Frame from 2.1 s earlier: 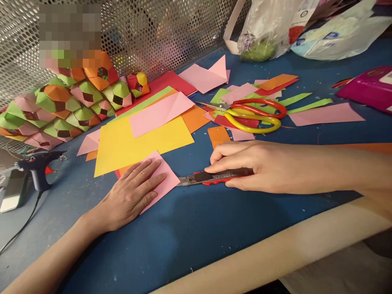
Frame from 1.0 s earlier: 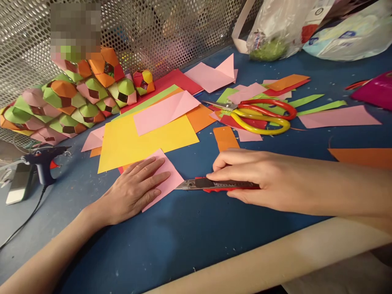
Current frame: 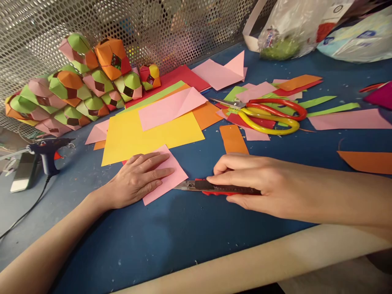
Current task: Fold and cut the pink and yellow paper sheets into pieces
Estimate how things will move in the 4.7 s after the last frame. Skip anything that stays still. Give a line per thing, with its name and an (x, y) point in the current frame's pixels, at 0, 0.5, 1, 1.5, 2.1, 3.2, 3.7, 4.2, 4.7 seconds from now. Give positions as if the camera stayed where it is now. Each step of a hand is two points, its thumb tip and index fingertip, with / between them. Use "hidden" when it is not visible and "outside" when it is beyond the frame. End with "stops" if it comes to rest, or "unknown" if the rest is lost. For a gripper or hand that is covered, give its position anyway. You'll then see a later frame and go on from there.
red utility knife: (217, 188) (213, 192) (206, 195) (201, 198) (195, 201) (207, 205) stops
pink paper square: (164, 173) (163, 174) (162, 175) (162, 175) (160, 175) (155, 179) (152, 182) (167, 170) (180, 147)
pink paper square: hidden hidden hidden hidden hidden hidden hidden (155, 202) (156, 191)
left hand: (157, 181)/(173, 172) (158, 181)/(173, 171) (158, 182)/(174, 171) (159, 183)/(174, 172) (159, 184)/(174, 172) (157, 184)/(169, 169) (154, 180)/(154, 153) (155, 183)/(154, 157) (154, 180)/(157, 159)
right hand: (228, 194)/(208, 195) (223, 199)/(203, 200) (218, 203)/(199, 204) (212, 204)/(194, 207) (204, 206)/(188, 209) (187, 162)/(180, 161) (166, 167)/(157, 155) (175, 137)/(171, 131) (180, 128)/(181, 121)

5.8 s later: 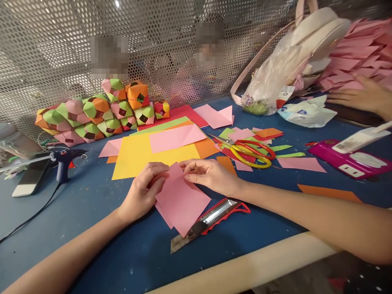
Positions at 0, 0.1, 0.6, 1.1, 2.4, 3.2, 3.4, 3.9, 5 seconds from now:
pink paper square: (183, 198) (183, 199) (175, 162) hidden (109, 149) stops
pink paper square: (164, 212) (164, 214) (172, 169) hidden hidden hidden hidden hidden hidden
long creased pink paper sheet: (176, 138) (176, 138) (176, 138) (176, 138) (177, 152) (167, 177) (169, 178) (169, 176) (175, 172)
left hand: (164, 179)/(171, 173) (164, 178)/(170, 172) (161, 171)/(156, 158) unknown
right hand: (184, 177)/(186, 177) (185, 176)/(186, 175) (187, 159)/(190, 150) (190, 158)/(188, 156) (198, 134)/(192, 139) (188, 177)/(167, 179) (189, 169)/(169, 172) (186, 167)/(179, 173) (196, 175)/(198, 178)

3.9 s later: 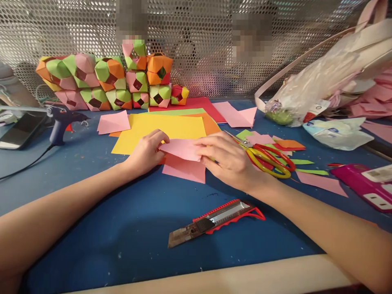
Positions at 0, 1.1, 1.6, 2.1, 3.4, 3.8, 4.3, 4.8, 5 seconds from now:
long creased pink paper sheet: (184, 158) (191, 156) (195, 154) (196, 155) (196, 155) (194, 155) (199, 149) stops
left hand: (159, 151)/(168, 147) (175, 163)/(179, 160) (177, 165)/(175, 166) (173, 167)/(175, 169) (184, 172)/(182, 177) (182, 176)/(180, 180) (167, 167)/(179, 174) (174, 169)/(181, 174) (175, 171)/(182, 175)
right hand: (203, 154)/(193, 159) (208, 167)/(207, 172) (213, 167)/(212, 174) (214, 170)/(213, 177) (201, 144)/(196, 134) (200, 165)/(197, 170) (216, 171)/(204, 178) stops

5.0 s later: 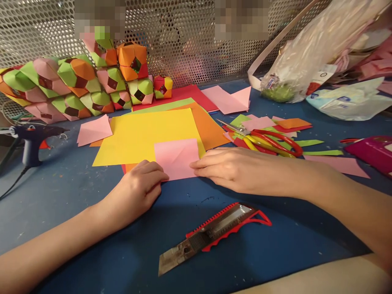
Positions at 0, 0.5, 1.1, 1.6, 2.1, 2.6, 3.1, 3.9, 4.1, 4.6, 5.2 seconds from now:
red utility knife: (215, 233) (215, 233) (215, 233) (215, 233) (215, 233) (215, 233) (215, 233) (215, 233) (215, 233) (215, 233) (199, 230)
long creased pink paper sheet: (178, 159) (179, 156) (172, 157) (173, 159) (174, 162) (170, 160) (173, 164) (178, 162) (173, 142) (165, 144) (148, 168)
left hand: (161, 180)/(170, 183) (201, 197)/(183, 184) (215, 220)/(197, 189) (216, 224)/(200, 185) (216, 224)/(197, 187) (213, 221)/(195, 192) (213, 222)/(198, 187) (208, 220)/(197, 193) (187, 189)/(188, 168) (150, 152)/(141, 127) (146, 155)/(146, 147)
right hand: (208, 174)/(198, 183) (213, 163)/(195, 173) (174, 182)/(155, 172) (154, 167)/(145, 157) (201, 166)/(188, 145) (168, 178)/(155, 162) (157, 170)/(148, 154) (181, 152)/(180, 148) (185, 138)/(188, 136) (182, 156)/(184, 148) (225, 221)/(219, 223)

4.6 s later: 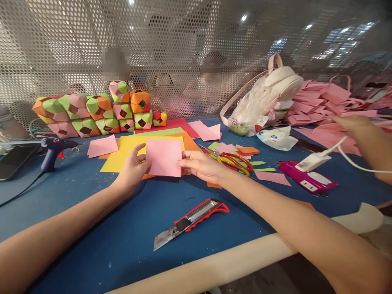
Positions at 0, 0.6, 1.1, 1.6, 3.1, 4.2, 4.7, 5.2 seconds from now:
red utility knife: (192, 220) (186, 219) (179, 167) (192, 164) (204, 183) (205, 186) (205, 189) (205, 191)
long creased pink paper sheet: (164, 157) (149, 177) (151, 178) (155, 173) (164, 177) (161, 178) stops
left hand: (153, 162)/(147, 145) (148, 166)/(148, 160) (148, 164)/(143, 168) (150, 163)/(155, 159) (159, 185)/(172, 175) (161, 183)/(172, 177) stops
right hand: (176, 164)/(177, 161) (204, 210)/(200, 212) (190, 175)/(185, 170) (202, 168)/(194, 164) (212, 184)/(201, 180) (213, 189)/(201, 184) (212, 193)/(201, 187) (211, 195)/(198, 188)

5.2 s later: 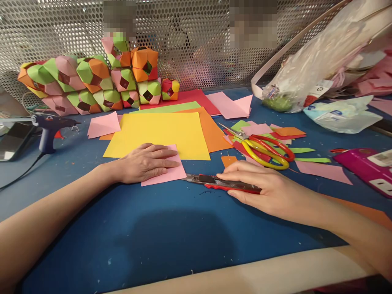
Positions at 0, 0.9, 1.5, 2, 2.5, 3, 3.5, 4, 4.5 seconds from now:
red utility knife: (222, 184) (220, 198) (218, 200) (217, 203) (212, 203) (203, 203) (191, 206) (187, 210) (180, 212)
right hand: (229, 190)/(213, 179) (235, 207)/(212, 194) (234, 210)/(212, 200) (231, 213)/(210, 203) (226, 213)/(204, 204) (218, 213)/(194, 201) (206, 217)/(186, 207) (198, 222)/(180, 212) (190, 223)/(174, 215)

